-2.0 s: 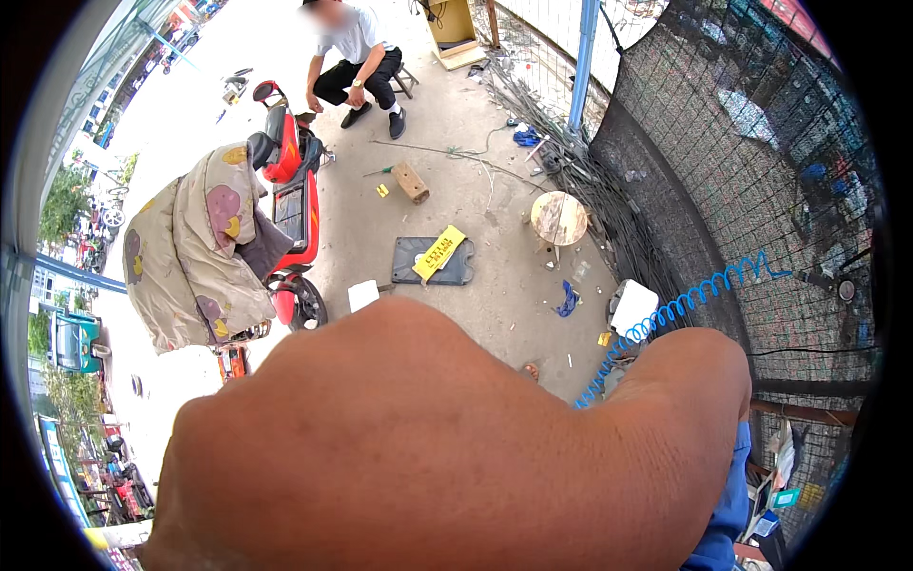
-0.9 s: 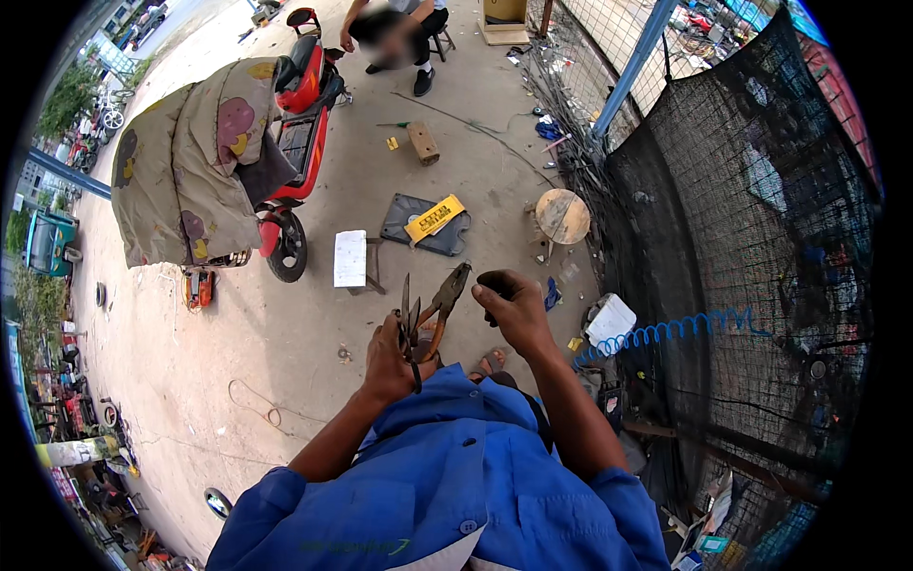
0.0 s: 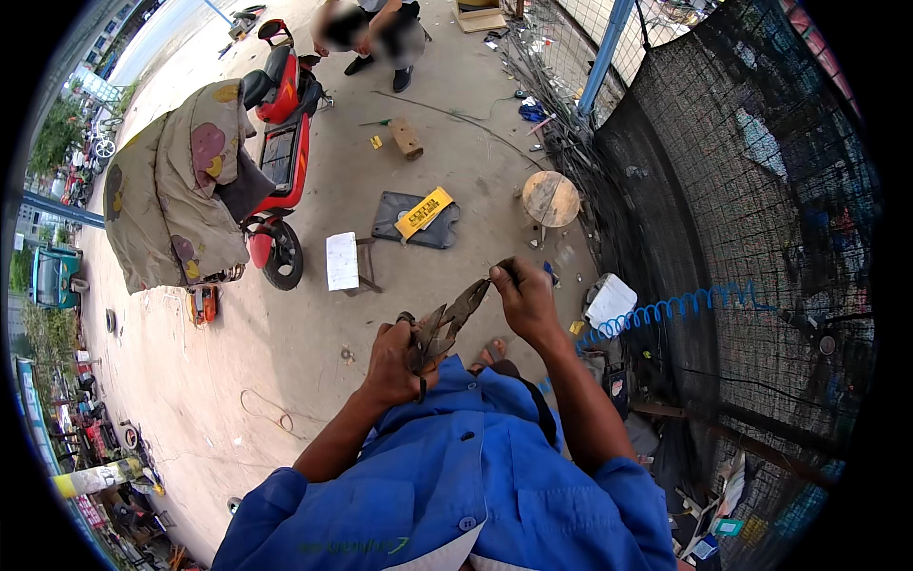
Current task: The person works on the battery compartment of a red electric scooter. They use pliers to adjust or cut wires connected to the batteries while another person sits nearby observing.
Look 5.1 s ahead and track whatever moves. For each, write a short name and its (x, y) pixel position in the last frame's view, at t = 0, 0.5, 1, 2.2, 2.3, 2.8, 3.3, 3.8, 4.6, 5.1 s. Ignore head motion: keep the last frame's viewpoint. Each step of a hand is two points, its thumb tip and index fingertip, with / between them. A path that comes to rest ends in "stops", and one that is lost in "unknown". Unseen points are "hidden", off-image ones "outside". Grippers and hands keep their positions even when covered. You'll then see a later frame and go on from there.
orange-handled pliers: (456, 314) (479, 303) (486, 298) (492, 292) (495, 295) (485, 298) (480, 293) (500, 287) (523, 289) (517, 290)
black scissors: (421, 344) (428, 325) (450, 326) (473, 333) (475, 334) (463, 337) (455, 340) (453, 332) (459, 321) (475, 324)
small black tape roll: (508, 270) (590, 288) (604, 282) hidden hidden hidden hidden hidden (485, 348) (495, 313)
left hand: (432, 367)/(414, 344) (461, 365)/(453, 325) (472, 360)/(474, 327) (492, 364)/(482, 330) (496, 365)/(482, 328) (480, 357)/(467, 336) (469, 351)/(462, 335) (469, 349)/(462, 335) (484, 341)/(479, 336) (495, 343)/(485, 340)
right hand: (497, 269)/(502, 274) (579, 277)/(572, 293) (589, 279)/(589, 290) (522, 303)/(509, 309) (509, 307)/(498, 311) (486, 321)/(489, 319) (484, 319)/(489, 331) (499, 308)/(502, 327) (509, 307)/(507, 323) (514, 306)/(491, 310)

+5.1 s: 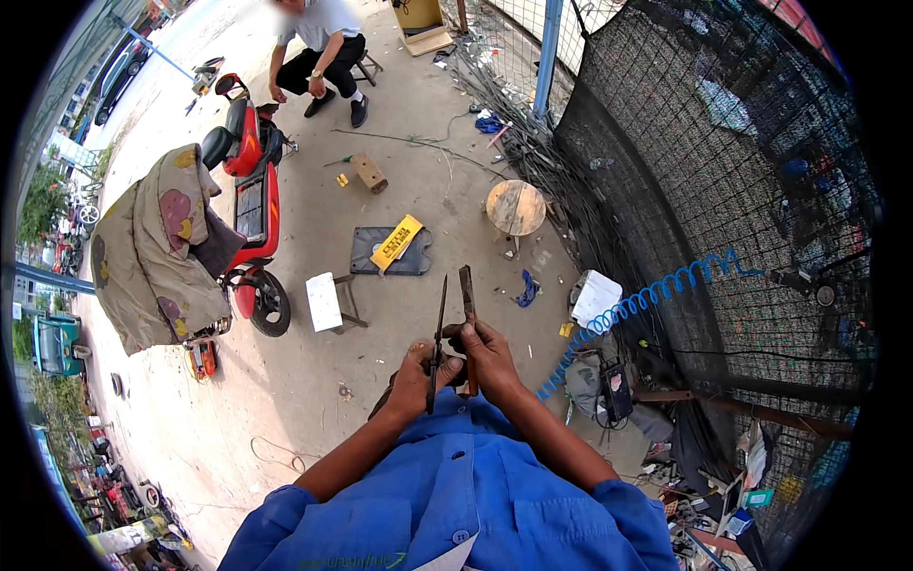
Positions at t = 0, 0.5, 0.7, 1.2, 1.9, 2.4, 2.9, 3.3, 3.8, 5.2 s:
orange-handled pliers: (469, 308) (470, 307) (471, 302) (445, 260) (401, 152) (409, 102) (416, 74) (422, 66) (446, 101) (484, 60)
black scissors: (437, 347) (430, 335) (434, 323) (413, 269) (377, 164) (387, 109) (395, 79) (405, 69) (433, 102) (471, 62)
crumpled blue cloth: (488, 124) (488, 124) (488, 124) (488, 124) (488, 124) (488, 124) (488, 124) (488, 124) (488, 124) (509, 63)
small black tape roll: (452, 334) (447, 329) (448, 322) (471, 283) (538, 180) (520, 108) (516, 84) (522, 82) hidden hidden
left hand: (457, 363)/(450, 361) (459, 348)/(452, 355) (461, 339)/(451, 342) (435, 280)/(425, 288) (394, 167)/(387, 175) (401, 109)/(397, 115) (407, 79)/(399, 83) (413, 70)/(406, 72) (444, 100)/(438, 103) (481, 60)/(477, 64)
right hand: (466, 325)/(449, 331) (456, 325)/(441, 329) (457, 320)/(442, 323) (467, 281)/(461, 283) (535, 161)/(536, 177) (510, 109)/(515, 113) (509, 84)/(512, 87) (513, 82)/(517, 88) (490, 104)/(495, 108) (521, 69)/(520, 74)

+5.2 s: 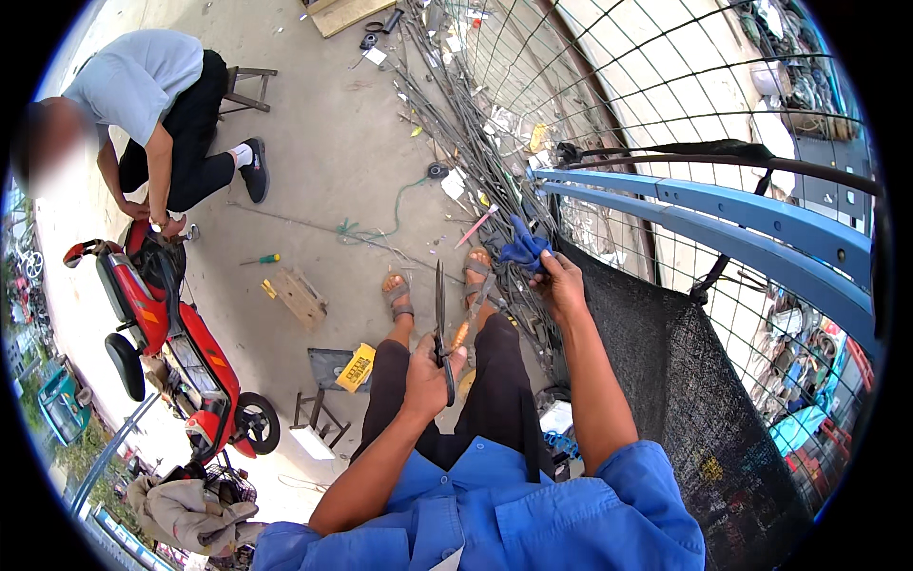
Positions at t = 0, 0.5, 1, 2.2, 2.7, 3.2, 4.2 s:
orange-handled pliers: (471, 315) (456, 379) (441, 463) (544, 482) (554, 498) (544, 451) (548, 433)
black scissors: (441, 340) (405, 396) (375, 467) (433, 500) (439, 514) (455, 469) (483, 430)
crumpled blue cloth: (524, 248) (507, 331) (484, 385) (625, 359) (629, 336) (591, 380) (590, 360)
left hand: (465, 348)/(453, 348) (434, 417)/(419, 413) (412, 488)/(396, 478) (494, 514)/(468, 503) (506, 532)/(475, 520) (503, 493)/(488, 466) (518, 472)/(510, 430)
right hand: (544, 251)/(539, 257) (519, 351)/(514, 320) (523, 368)/(521, 364) (651, 344)/(635, 311) (674, 312)/(656, 285) (632, 364)/(638, 338) (643, 320)/(631, 312)

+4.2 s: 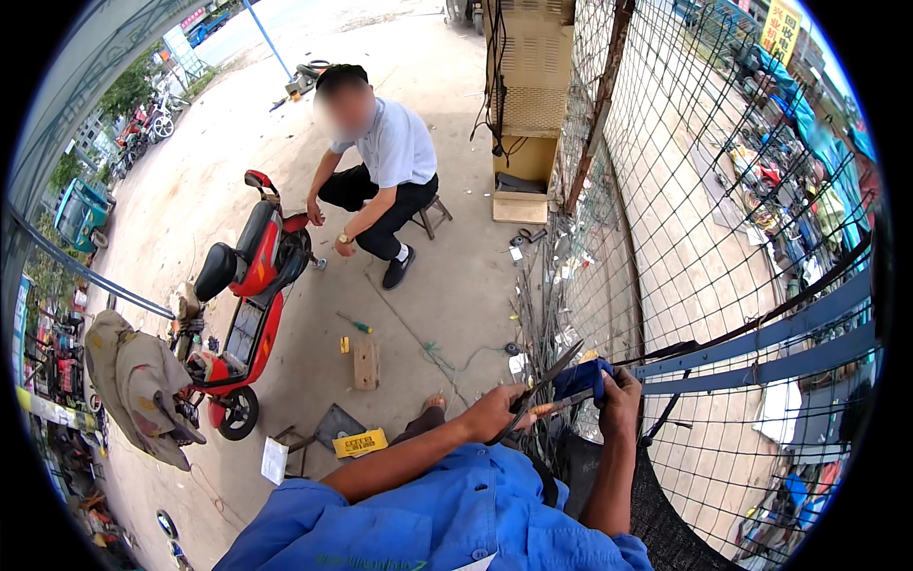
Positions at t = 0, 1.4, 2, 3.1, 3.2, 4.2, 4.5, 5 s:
crumpled blue cloth: (582, 378) (605, 374) (574, 387) (576, 388) (576, 389) (569, 396) (566, 394) (558, 421)
right hand: (605, 370)/(601, 372) (614, 372)/(613, 363) (595, 380)/(596, 378) (602, 381)/(598, 373) (602, 380)/(598, 373) (602, 386)/(597, 382) (596, 390)/(594, 390) (596, 416)/(599, 408)

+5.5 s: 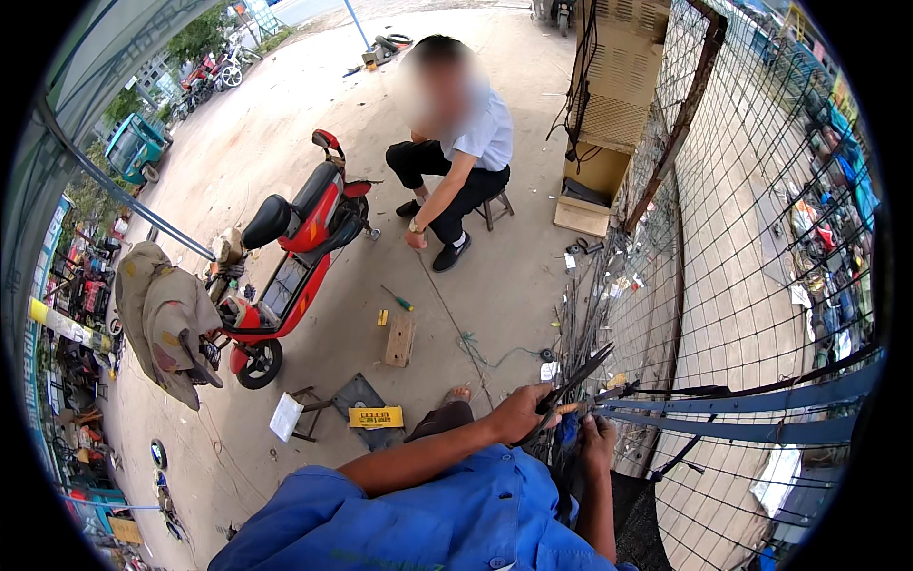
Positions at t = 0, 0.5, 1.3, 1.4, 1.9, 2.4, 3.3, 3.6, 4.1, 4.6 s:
orange-handled pliers: (582, 405) (558, 395) (551, 393) (543, 394) (503, 396) (424, 337) (342, 325) (331, 305) (329, 310) (303, 351)
black scissors: (561, 391) (541, 379) (535, 385) (534, 386) (485, 375) (398, 339) (345, 335) (342, 312) (343, 322) (319, 361)
small black tape roll: hidden hidden hidden hidden hidden hidden hidden hidden (297, 337) (284, 375)
left hand: (561, 419)/(561, 408) (542, 409)/(539, 401) (541, 407)/(532, 402) (537, 408)/(528, 403) (490, 393)/(475, 388) (408, 356)/(397, 361) (347, 351)/(342, 348) (341, 332)/(336, 323) (300, 331)/(301, 333) (282, 364)/(293, 367)
right hand: (587, 416)/(582, 430) (560, 407)/(554, 414) (552, 398)/(536, 393) (548, 392)/(531, 392) (519, 375)/(514, 381) (417, 346)/(420, 354) (337, 337)/(352, 347) (328, 305)/(342, 324) (329, 310)/(338, 326) (305, 352)/(313, 361)

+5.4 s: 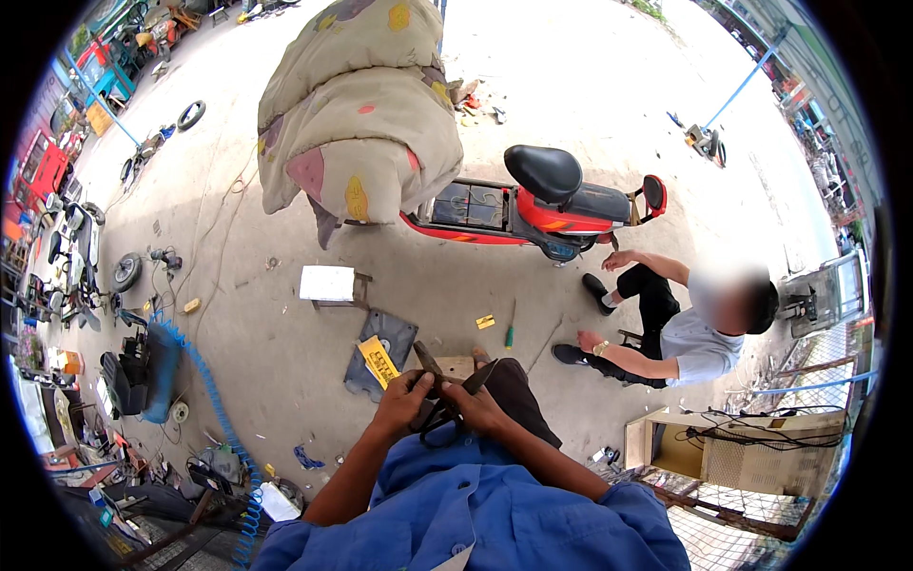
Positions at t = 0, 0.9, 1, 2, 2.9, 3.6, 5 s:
orange-handled pliers: (434, 374) (514, 261) (516, 253) (488, 245) (449, 218) (465, 236) (485, 238)
black scissors: (454, 401) (520, 300) (527, 294) (496, 277) (484, 250) (510, 286) (507, 286)
left hand: (430, 375)/(435, 381) (519, 257)/(527, 272) (525, 251)/(532, 266) (495, 249)/(492, 258) (455, 215)/(456, 220) (471, 230)/(471, 236) (494, 235)/(490, 242)
right hand: (447, 384)/(435, 385) (529, 267)/(515, 284) (533, 258)/(516, 270) (501, 247)/(491, 261) (479, 241)/(476, 249) (510, 301)/(517, 305) (519, 263)/(518, 267)

